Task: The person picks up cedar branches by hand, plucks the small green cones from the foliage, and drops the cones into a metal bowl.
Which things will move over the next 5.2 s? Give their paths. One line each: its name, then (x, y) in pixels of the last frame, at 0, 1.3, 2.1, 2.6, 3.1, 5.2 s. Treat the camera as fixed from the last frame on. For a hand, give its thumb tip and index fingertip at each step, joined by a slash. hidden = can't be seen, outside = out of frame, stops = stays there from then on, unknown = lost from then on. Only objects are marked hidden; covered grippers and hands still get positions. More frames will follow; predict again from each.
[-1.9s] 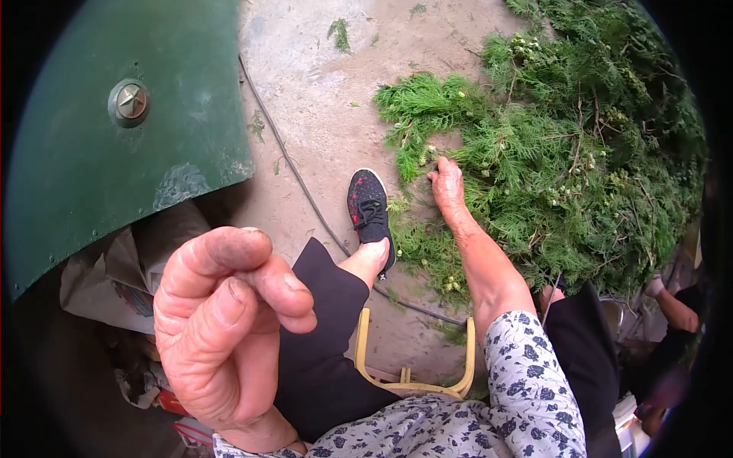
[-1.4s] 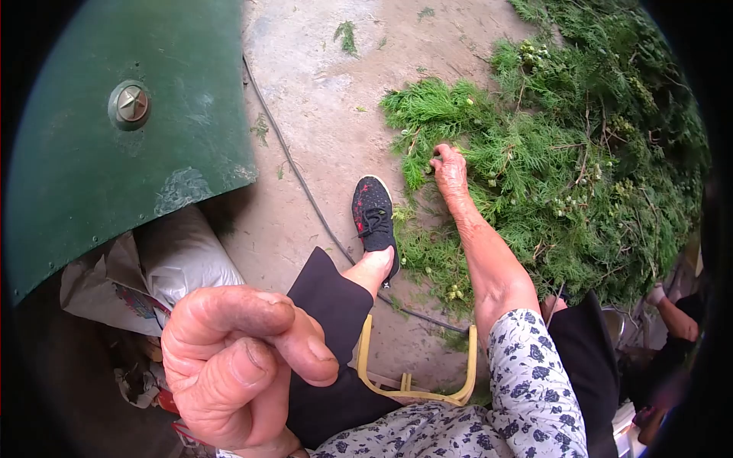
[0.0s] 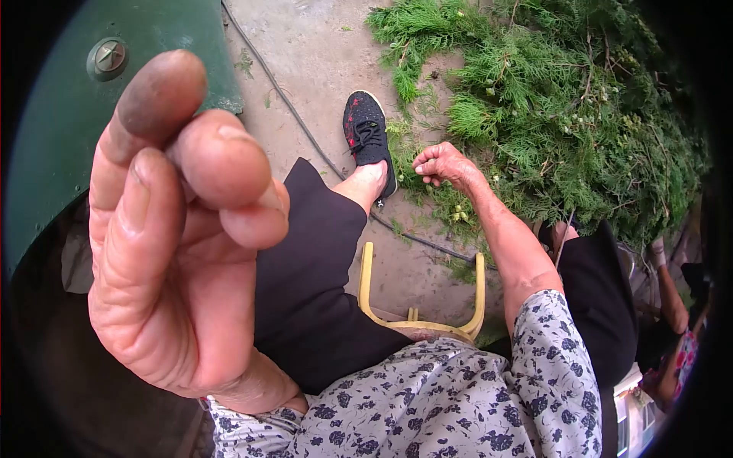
cedar branch with green cones: hidden (530, 128) (679, 292) (679, 273) (684, 313) (697, 235)
left hand: (110, 188)/(150, 80) (289, 233)/(384, 47) unknown
right hand: (419, 163)/(418, 161) (573, 122)/(570, 138) (673, 315)/(658, 308) (632, 281)/(619, 277) unknown

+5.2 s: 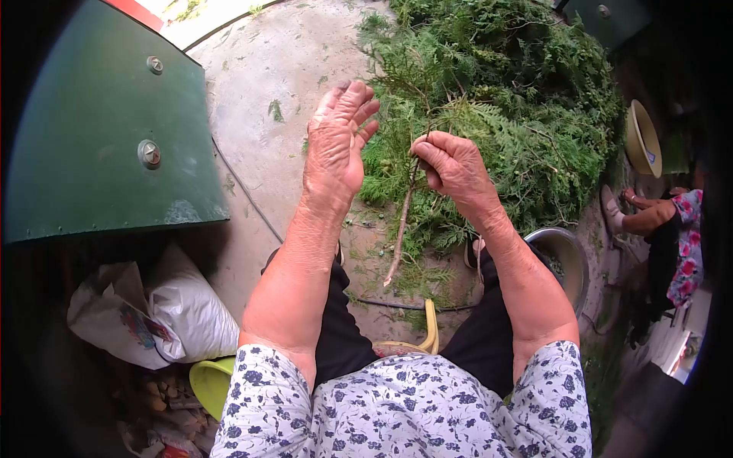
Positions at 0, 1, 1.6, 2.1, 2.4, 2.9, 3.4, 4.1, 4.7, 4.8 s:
cedar branch with green cones: (426, 126) (424, 143) (379, 182) (397, 172) (432, 174) (436, 175) (433, 200) (404, 175) stops
left hand: (357, 88)/(358, 89) (367, 133)/(363, 130) (363, 96)/(394, 109) (397, 116)/(403, 127) (428, 132)/(434, 139) (431, 151)/(444, 138) (430, 158)/(431, 155) (343, 123)/(376, 106) (334, 145)/(386, 105) (335, 144)/(386, 105)
right hand: (424, 146)/(416, 152) (427, 179)/(433, 174) (420, 219)/(417, 211) (463, 142)/(464, 129) (457, 126)/(457, 111) (482, 109)/(473, 110) (458, 132)/(448, 132) (579, 277)/(578, 275) (572, 225)/(560, 220) (501, 204)/(481, 213)

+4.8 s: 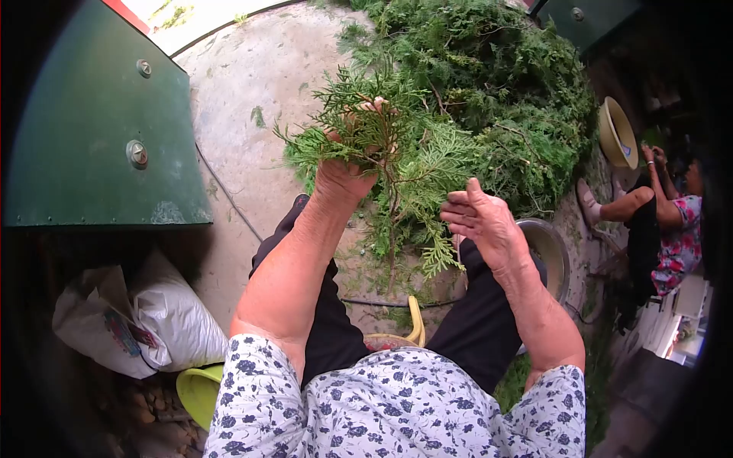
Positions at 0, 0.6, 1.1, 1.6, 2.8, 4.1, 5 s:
cedar branch with green cones: (387, 155) (351, 155) (380, 178) (371, 177) (373, 187) (409, 75) (331, 109)
left hand: (325, 127)/(368, 97) (298, 111)/(313, 103) (411, 146)/(409, 136) (412, 138)/(413, 134) (406, 138)/(398, 135) (307, 101)/(322, 107) (313, 81)/(309, 79)
right hand: (475, 184)/(458, 197) (414, 152)/(414, 145) (405, 155)/(402, 151) (450, 128)/(449, 126) (465, 106)/(452, 113) (439, 135)/(437, 153) (396, 190)/(393, 208)

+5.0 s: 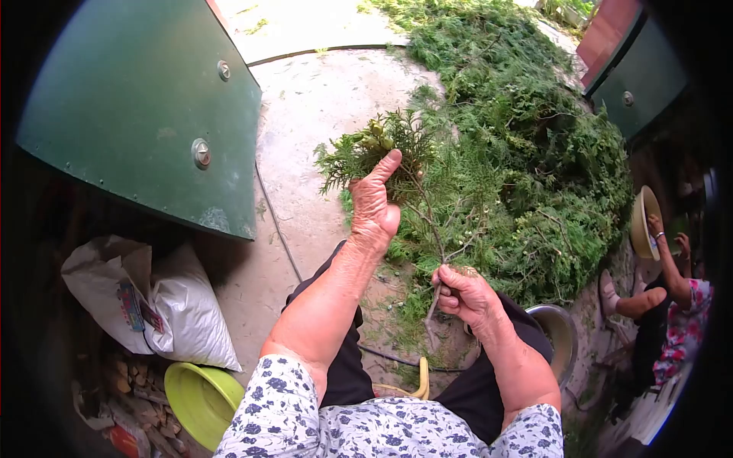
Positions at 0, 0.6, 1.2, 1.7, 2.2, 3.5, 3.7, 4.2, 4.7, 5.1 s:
cedar branch with green cones: (407, 183) (448, 221) (453, 221) (452, 220) (452, 219) (439, 210) stops
left hand: (398, 154)/(393, 149) (465, 213)/(463, 198) (470, 221)/(472, 212) (470, 213)/(470, 205) (472, 215)/(471, 207) (453, 200)/(455, 196) (462, 205)/(458, 203) (456, 209)/(456, 209) (464, 211)/(460, 211) (466, 208)/(462, 207)
right hand: (444, 267)/(437, 281) (470, 213)/(474, 207) (492, 212)/(487, 220) (482, 215)/(488, 204) (506, 203)/(493, 206) (508, 197)/(498, 198) (490, 200)/(487, 200) (479, 207)/(472, 213) (480, 202)/(477, 203) (498, 198)/(488, 196)

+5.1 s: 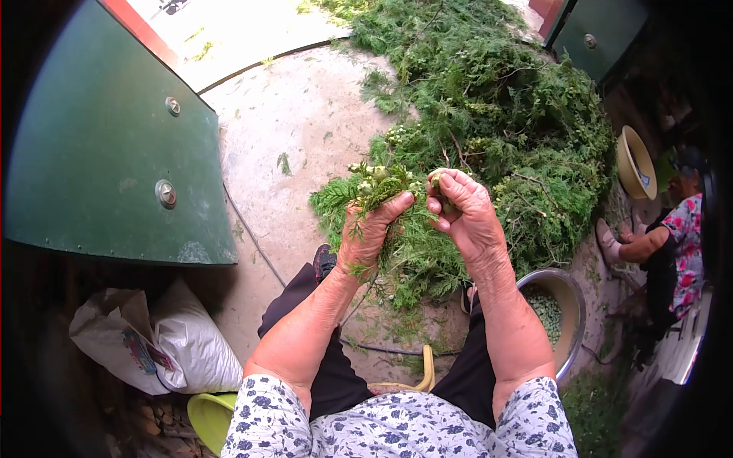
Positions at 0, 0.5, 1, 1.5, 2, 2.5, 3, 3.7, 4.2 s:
cedar branch with green cones: (384, 208) (389, 215) (380, 196) (353, 196) (377, 215) (393, 224) (405, 232) (396, 236) (402, 226)
left hand: (410, 198)/(408, 196) (411, 203)/(415, 197) (393, 202)/(394, 183) (373, 184)/(386, 184) (388, 195)/(408, 208) (418, 223)/(424, 221) (432, 223)/(428, 228) (420, 233)/(423, 229) (422, 222)/(425, 218)
right hand: (444, 178)/(434, 178) (427, 191)/(421, 187) (503, 198)/(499, 191) (557, 296)/(556, 298) (568, 253)/(565, 246) (431, 204)/(424, 201) (437, 203)/(432, 206) (428, 209)/(423, 209) (439, 200)/(436, 200)

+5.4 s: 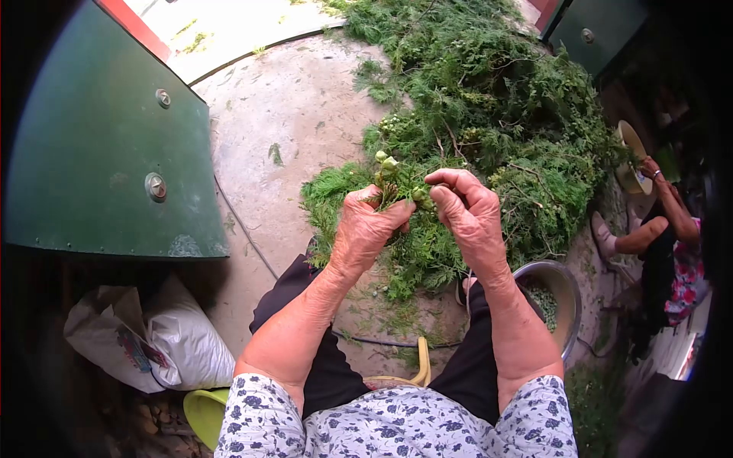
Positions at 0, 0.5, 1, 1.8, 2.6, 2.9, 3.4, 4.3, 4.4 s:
cedar branch with green cones: (392, 212) (387, 214) (387, 217) (376, 223) (360, 226) (361, 226) (361, 226) (376, 236) (378, 240)
handful of small green cones: (440, 195) (457, 182) (446, 191) (447, 194) (440, 201) (479, 185) (440, 210) hidden hidden
left hand: (412, 205)/(410, 205) (415, 205)/(408, 212) (422, 204)/(409, 210) (411, 219)/(406, 210) (396, 226)/(397, 220) (394, 228)/(397, 222) (401, 225)/(403, 219) (289, 181)/(312, 172) (285, 182)/(306, 174)
right hand: (436, 189)/(432, 185) (467, 167)/(453, 168) (431, 199)/(429, 175) (431, 195)/(429, 191) (449, 184)/(442, 181) (470, 174)/(465, 168) (422, 212)/(420, 208) (574, 321)/(574, 316) (574, 325)/(576, 319)

